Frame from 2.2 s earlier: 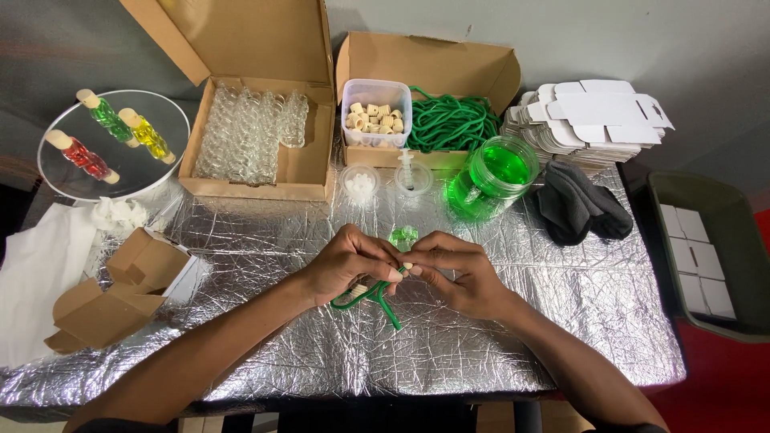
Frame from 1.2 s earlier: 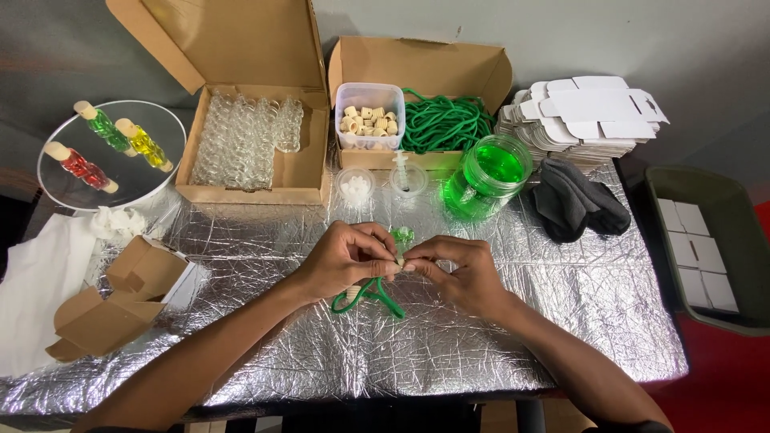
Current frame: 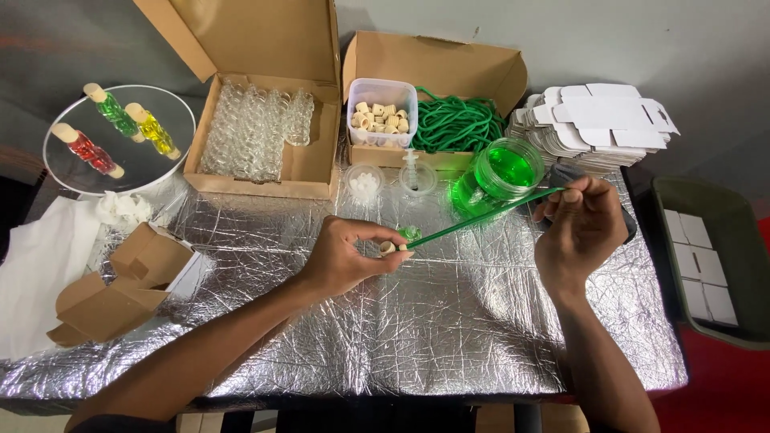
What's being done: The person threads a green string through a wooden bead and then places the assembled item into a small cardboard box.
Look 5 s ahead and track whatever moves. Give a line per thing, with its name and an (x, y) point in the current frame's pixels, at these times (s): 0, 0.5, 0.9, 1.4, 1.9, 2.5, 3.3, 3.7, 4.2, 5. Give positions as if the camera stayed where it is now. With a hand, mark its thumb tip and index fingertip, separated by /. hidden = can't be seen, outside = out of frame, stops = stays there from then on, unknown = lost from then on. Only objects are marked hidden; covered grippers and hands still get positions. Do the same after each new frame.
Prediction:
green string: (484, 216) (441, 197) (424, 254) (400, 256) (437, 254) (447, 250) (414, 265) (413, 260) (441, 247) (436, 250)
wooden bead cap: (387, 249) (353, 201) (390, 241) (407, 262) (409, 242) (407, 243) (402, 267) (401, 260) (404, 240) (400, 248)
left hand: (400, 259)/(404, 247) (371, 208)/(370, 193) (402, 256)/(407, 239) (412, 277)/(422, 249) (408, 255)/(411, 236) (404, 253)/(404, 240) (400, 270)/(402, 268) (402, 264)/(401, 258) (401, 247)/(407, 236) (396, 249)/(400, 242)
right hand: (575, 186)/(561, 189) (525, 190)/(516, 197) (496, 230)/(494, 231) (414, 269)/(413, 266) (422, 258)/(426, 248) (422, 256)/(422, 250) (427, 263)/(420, 264) (435, 259)/(427, 268) (425, 252)/(420, 244) (423, 255)/(418, 249)

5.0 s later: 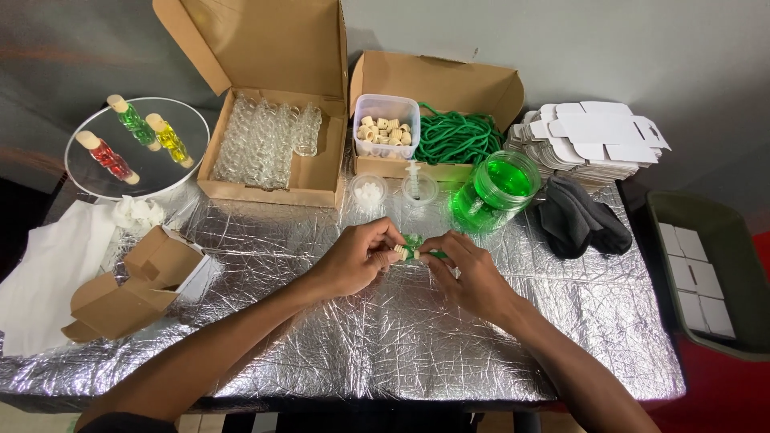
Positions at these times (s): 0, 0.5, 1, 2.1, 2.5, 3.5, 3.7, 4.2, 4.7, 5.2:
green string: (437, 255) (441, 256) (458, 247) (454, 245) (460, 245) (462, 247) (457, 255) stops
wooden bead cap: (402, 253) (411, 254) (431, 243) (427, 238) (430, 241) stops
left hand: (399, 254)/(402, 247) (406, 259)/(409, 249) (404, 256)/(399, 226) (406, 239)/(398, 211) (407, 242)/(405, 224) (409, 253)/(410, 234) stops
right hand: (424, 259)/(419, 253) (419, 274)/(417, 229) (430, 252)/(423, 233) (431, 249)/(420, 229) (432, 248)/(425, 230) (444, 233)/(428, 236) (433, 261)/(427, 236) (432, 246)/(434, 255) (433, 255)/(431, 242) (428, 257)/(427, 233)

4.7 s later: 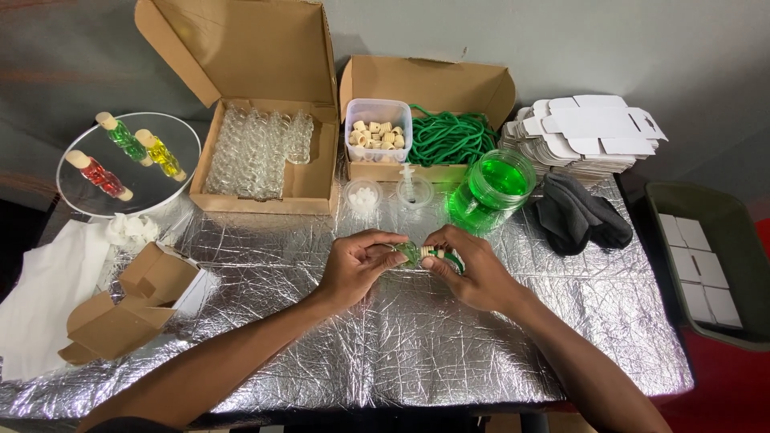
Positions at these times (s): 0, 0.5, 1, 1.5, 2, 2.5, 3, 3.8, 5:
green string: (455, 261) (453, 261) (454, 264) (450, 265) (447, 270) (446, 271) (443, 295) (450, 262) (431, 234)
wooden bead cap: (428, 253) (427, 252) (429, 254) (428, 254) (430, 259) (424, 259) (424, 284) (427, 255) hidden
small glass bottle of green liquid: (408, 253) (407, 252) (409, 254) (408, 254) (408, 264) (405, 261) (404, 276) (404, 261) (405, 284)
left hand: (403, 259)/(405, 240) (402, 260)/(404, 240) (402, 258)/(407, 240) (414, 275)/(421, 251) (411, 288)/(412, 267) (409, 269)/(414, 279) (411, 291)/(409, 300) (415, 278)/(415, 266) (413, 269)/(418, 277)
right hand: (428, 261)/(425, 247) (422, 263)/(420, 238) (427, 266)/(424, 254) (426, 259)/(423, 254) (419, 258)/(430, 274) (424, 267)/(417, 258) (420, 293)/(430, 291) (421, 259)/(418, 258) (455, 225)/(445, 247)

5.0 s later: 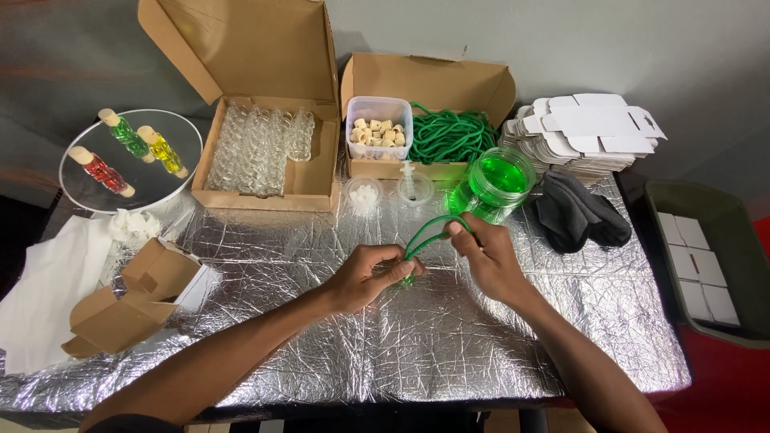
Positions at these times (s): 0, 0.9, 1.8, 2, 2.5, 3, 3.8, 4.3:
green string: (431, 229) (440, 299) (440, 260) (440, 260) (441, 216) (461, 222) stops
wooden bead cap: hidden (409, 259) (434, 222) stops
small glass bottle of green liquid: (405, 279) (406, 273) (428, 233) stops
left hand: (413, 265)/(418, 273) (412, 268)/(400, 246) (411, 265)/(413, 261) (411, 265)/(413, 262) (411, 266)/(414, 263) stops
right hand: (455, 221)/(445, 243) (417, 266)/(405, 258) (434, 237)/(442, 237) (433, 235)/(440, 236) (456, 227)/(443, 216) (457, 237)/(455, 232) (575, 171)/(581, 160) (567, 145)/(600, 126)

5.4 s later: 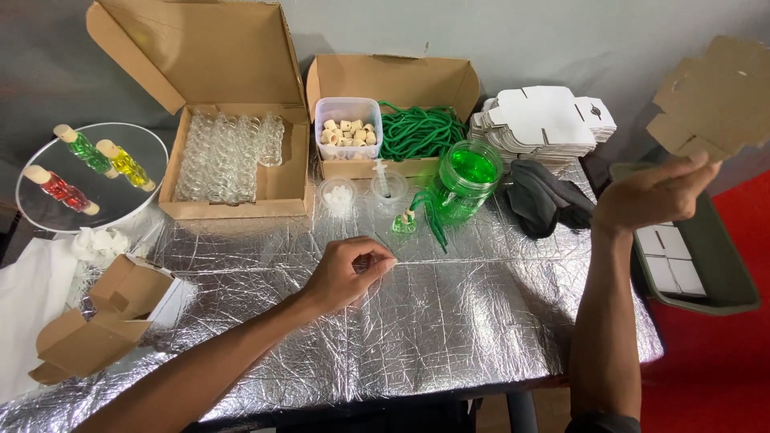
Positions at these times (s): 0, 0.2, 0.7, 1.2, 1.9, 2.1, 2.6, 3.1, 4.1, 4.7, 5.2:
small white and brown folding box: (716, 102) (675, 99) (411, 184) (391, 229) (386, 236) (387, 238) (384, 244) (380, 247) (382, 263) (382, 285) (380, 289)
left hand: (392, 265)/(392, 263) (391, 262)/(390, 263) (387, 276)/(390, 240) (358, 233)/(351, 224) (356, 233)/(343, 201) (353, 233)/(343, 198) (353, 229)/(364, 198) (349, 226)/(361, 203) (361, 238)/(366, 212) (364, 240)/(369, 226) (362, 230)/(364, 227)
right hand: (701, 165)/(695, 146) (717, 177)/(673, 188) (485, 207)/(469, 196) (494, 205)/(445, 200) (425, 215)/(428, 195) (421, 215)/(423, 191) (414, 220)/(416, 194) (420, 224)/(418, 204) (411, 232)/(408, 207) (407, 237)/(397, 227) (400, 280)/(386, 223)

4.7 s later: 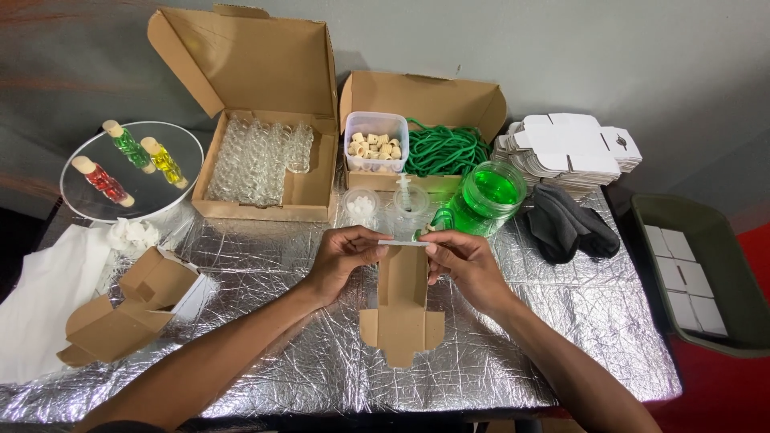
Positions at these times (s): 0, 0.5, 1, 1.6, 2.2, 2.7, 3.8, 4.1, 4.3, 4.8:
small white and brown folding box: (402, 295) (400, 299) (397, 289) (408, 290) (411, 278) (407, 282) (407, 278) (405, 284) (406, 292) (403, 319)
left hand: (387, 248)/(392, 236) (386, 239)/(387, 236) (381, 233)/(380, 231) (382, 236)/(373, 238) (386, 279)/(386, 218) (393, 272)/(381, 210) (393, 265)/(389, 219) (391, 272)/(391, 237) (394, 283)/(395, 247) (382, 321)/(377, 280)
right hand: (429, 250)/(420, 239) (422, 290)/(411, 234) (417, 300)/(418, 226) (413, 278)/(420, 225) (432, 262)/(440, 201) (431, 273)/(429, 211) (425, 265)/(429, 227) (422, 271)/(418, 231) (424, 283)/(421, 247) (422, 322)/(413, 289)

